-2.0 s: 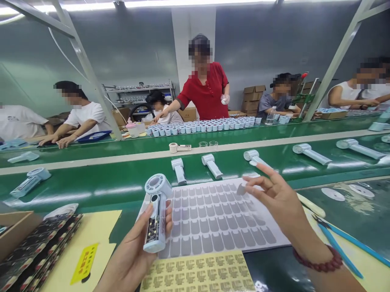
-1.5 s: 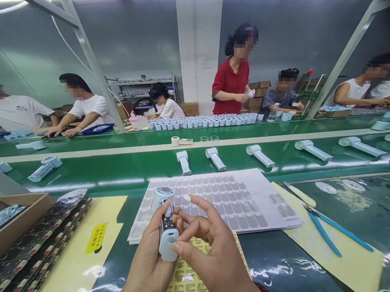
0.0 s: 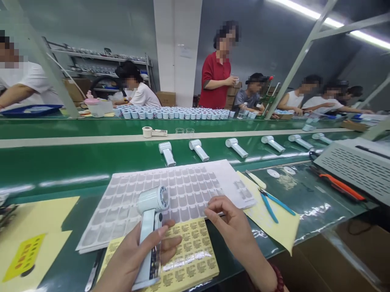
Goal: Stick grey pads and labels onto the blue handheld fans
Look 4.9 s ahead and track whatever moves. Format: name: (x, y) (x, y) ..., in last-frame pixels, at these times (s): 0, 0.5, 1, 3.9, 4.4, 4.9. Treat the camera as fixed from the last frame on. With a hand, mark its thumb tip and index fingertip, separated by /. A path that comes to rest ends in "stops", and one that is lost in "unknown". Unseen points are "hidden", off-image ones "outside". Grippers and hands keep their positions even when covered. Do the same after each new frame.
light blue handheld fan: (151, 234) (151, 231) (152, 228) (114, 155) stops
light blue handheld fan: hidden hidden hidden (5, 161) (38, 147) (89, 205)
small clear printed label: (202, 222) (202, 223) (173, 243) hidden hidden hidden
right hand: (205, 209)/(205, 213) (205, 221)/(205, 225) (178, 238)/(183, 241) unknown

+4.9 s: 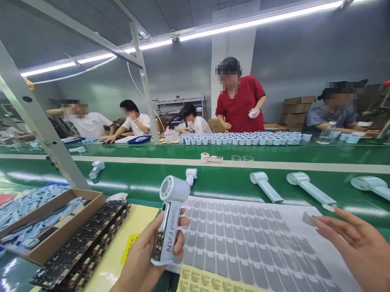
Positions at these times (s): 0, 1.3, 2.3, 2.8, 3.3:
light blue handheld fan: (169, 219) (192, 261) (219, 286) hidden hidden
grey adhesive pad: (309, 219) outside hidden hidden hidden
left hand: (166, 213)/(181, 213) (202, 240)/(199, 247) outside/(229, 271) unknown
right hand: (319, 220)/(328, 214) outside/(213, 252) (301, 284)/(296, 290) outside outside

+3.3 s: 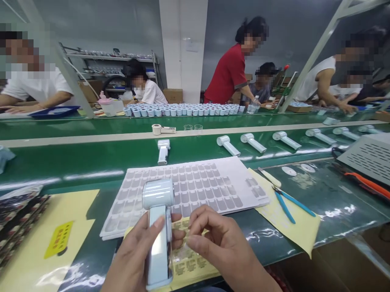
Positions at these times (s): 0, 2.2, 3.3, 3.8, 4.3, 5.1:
light blue handheld fan: (5, 157) (16, 154) (25, 157) (108, 192) (111, 198) (116, 209)

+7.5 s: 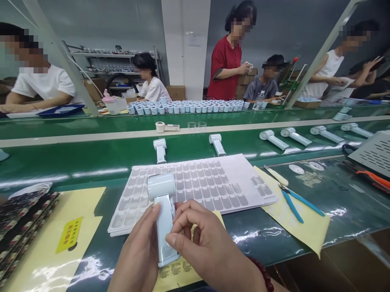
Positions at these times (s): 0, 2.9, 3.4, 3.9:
light blue handheld fan: (163, 217) hidden (124, 152) (124, 152)
right hand: (168, 243)/(171, 242) (228, 181)/(228, 166) unknown

